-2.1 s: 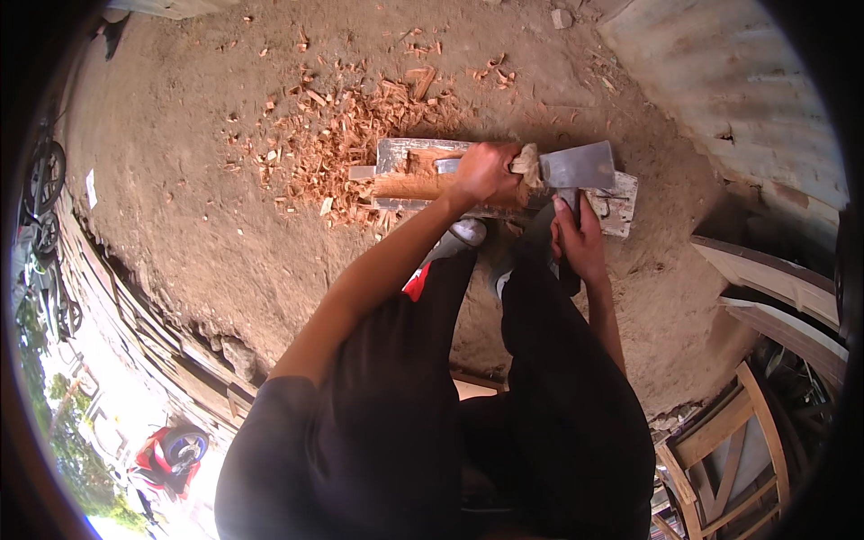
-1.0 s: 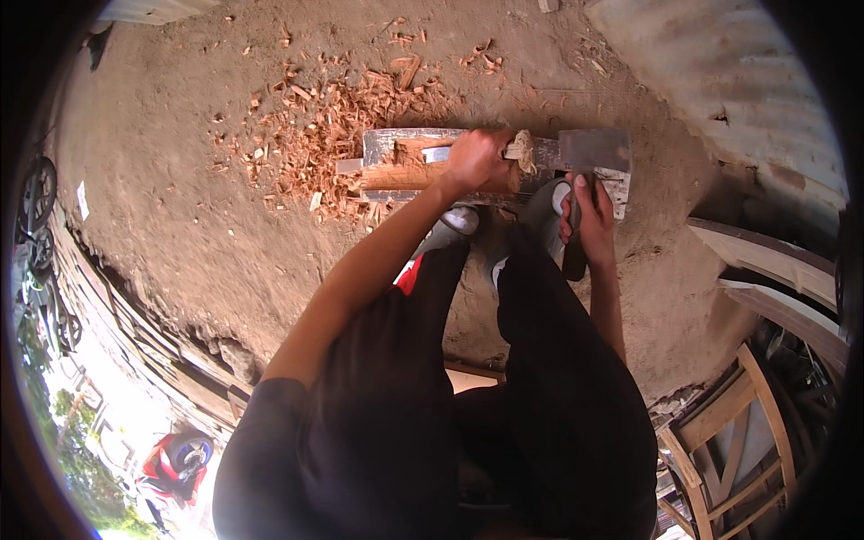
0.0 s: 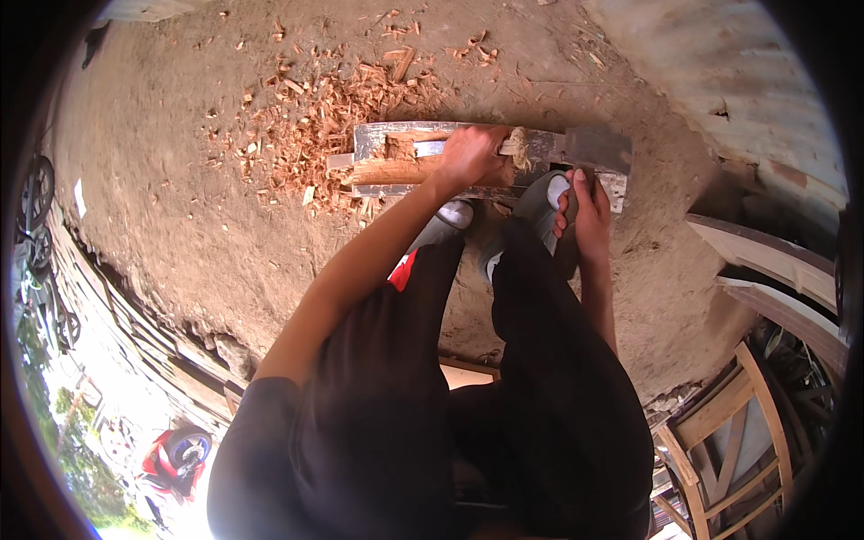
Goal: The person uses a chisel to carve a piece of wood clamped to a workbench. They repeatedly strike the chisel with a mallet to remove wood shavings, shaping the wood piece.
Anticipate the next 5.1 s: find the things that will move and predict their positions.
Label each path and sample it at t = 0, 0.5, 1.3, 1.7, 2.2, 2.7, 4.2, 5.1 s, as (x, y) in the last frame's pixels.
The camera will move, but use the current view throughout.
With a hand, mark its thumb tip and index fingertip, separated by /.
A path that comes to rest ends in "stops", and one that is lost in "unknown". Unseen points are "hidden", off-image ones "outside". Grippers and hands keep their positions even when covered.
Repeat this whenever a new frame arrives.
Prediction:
chisel with frayed wooden handle: (473, 148) (470, 147) (466, 146) (464, 149) (466, 146) (463, 145) (447, 121) (407, 97)
dark wooden mallet: (586, 180) (560, 179) (568, 182) (559, 178) (557, 183) (618, 181) (595, 156) (464, 54)
left hand: (503, 158)/(503, 137) (497, 152)/(496, 135) (496, 152)/(494, 135) (491, 153)/(490, 135) (492, 155)/(492, 137) (493, 149)/(488, 121) (467, 113)/(454, 85) (433, 87)/(415, 84)
right hand: (579, 172)/(566, 174) (552, 181)/(542, 190) (555, 176)/(546, 178) (549, 184)/(544, 193) (541, 185)/(538, 194) (617, 172)/(599, 173) (588, 157)/(573, 160) (439, 60)/(447, 42)

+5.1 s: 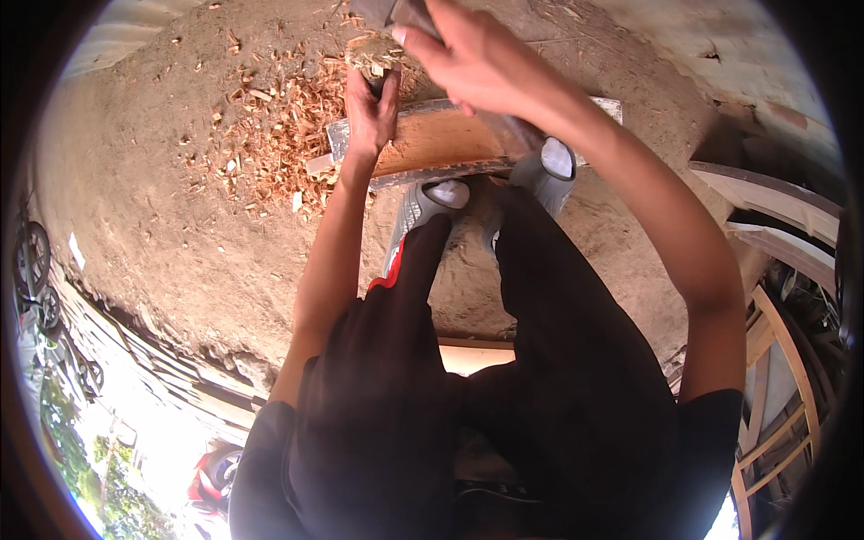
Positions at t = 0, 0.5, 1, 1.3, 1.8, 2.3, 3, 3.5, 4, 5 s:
chisel with frayed wooden handle: (374, 84) (374, 90) (430, 116) (452, 134) (453, 127) (447, 132) (449, 130) (436, 121) stops
dark wooden mallet: (421, 27) (428, 28) (516, 67) (578, 112) (589, 119) (553, 140) (570, 141) (549, 136) (535, 127) (556, 116)
left hand: (399, 68)/(380, 68) (401, 68)/(386, 69) (471, 103)/(460, 93) (485, 145)/(484, 116) (489, 129)/(482, 104) (481, 136)/(478, 103) (475, 137)/(474, 101) (472, 119)/(461, 100) (470, 122)/(462, 101) (461, 118)/(453, 100)
right hand: (394, 38)/(400, 18) (408, 30)/(432, 47) (502, 79)/(499, 92) (572, 117)/(563, 132) (575, 126)/(562, 133) (547, 145)/(545, 159) (559, 147)/(550, 154) (544, 146)/(535, 153) (530, 126)/(523, 134) (550, 118)/(539, 130)

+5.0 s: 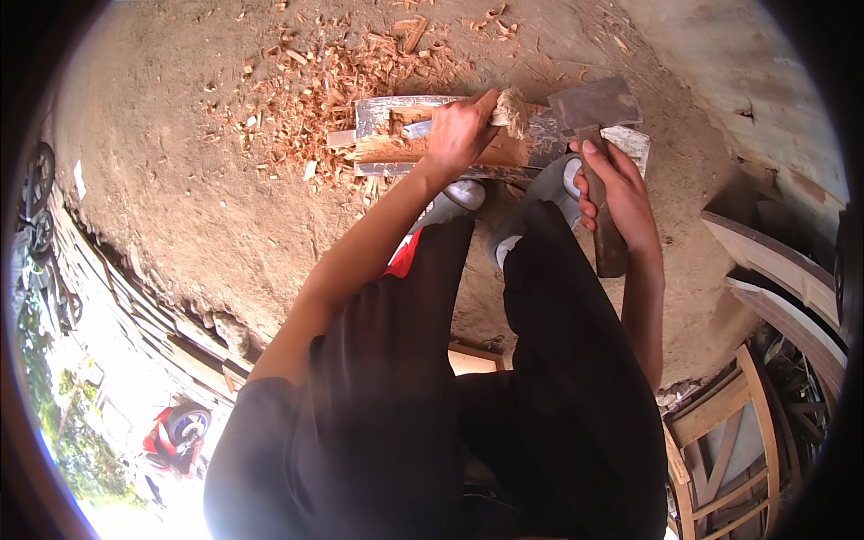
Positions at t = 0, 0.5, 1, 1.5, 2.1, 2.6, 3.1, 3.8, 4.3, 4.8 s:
chisel with frayed wooden handle: (467, 123) (463, 111) (463, 112) (468, 126) (409, 71) (393, 74) (409, 72) (405, 75) (425, 91) (438, 97)
dark wooden mallet: (593, 140) (594, 114) (568, 114) (588, 119) (584, 132) (545, 84) (506, 60) (535, 80) (516, 87) (546, 80)
left hand: (495, 122)/(492, 102) (489, 108)/(477, 94) (484, 107)/(477, 93) (503, 131)/(497, 109) (436, 59)/(438, 52) (417, 47)/(409, 71) (439, 53)/(421, 85) (436, 56)/(429, 72) (460, 88)/(437, 87) (464, 98)/(437, 95)
right hand: (587, 141)/(572, 150) (583, 115)/(571, 127) (557, 116)/(553, 129) (579, 121)/(567, 134) (576, 134)/(560, 141) (530, 83)/(522, 100) (483, 44)/(496, 59) (530, 69)/(527, 91) (509, 90)/(517, 112) (529, 88)/(533, 106)

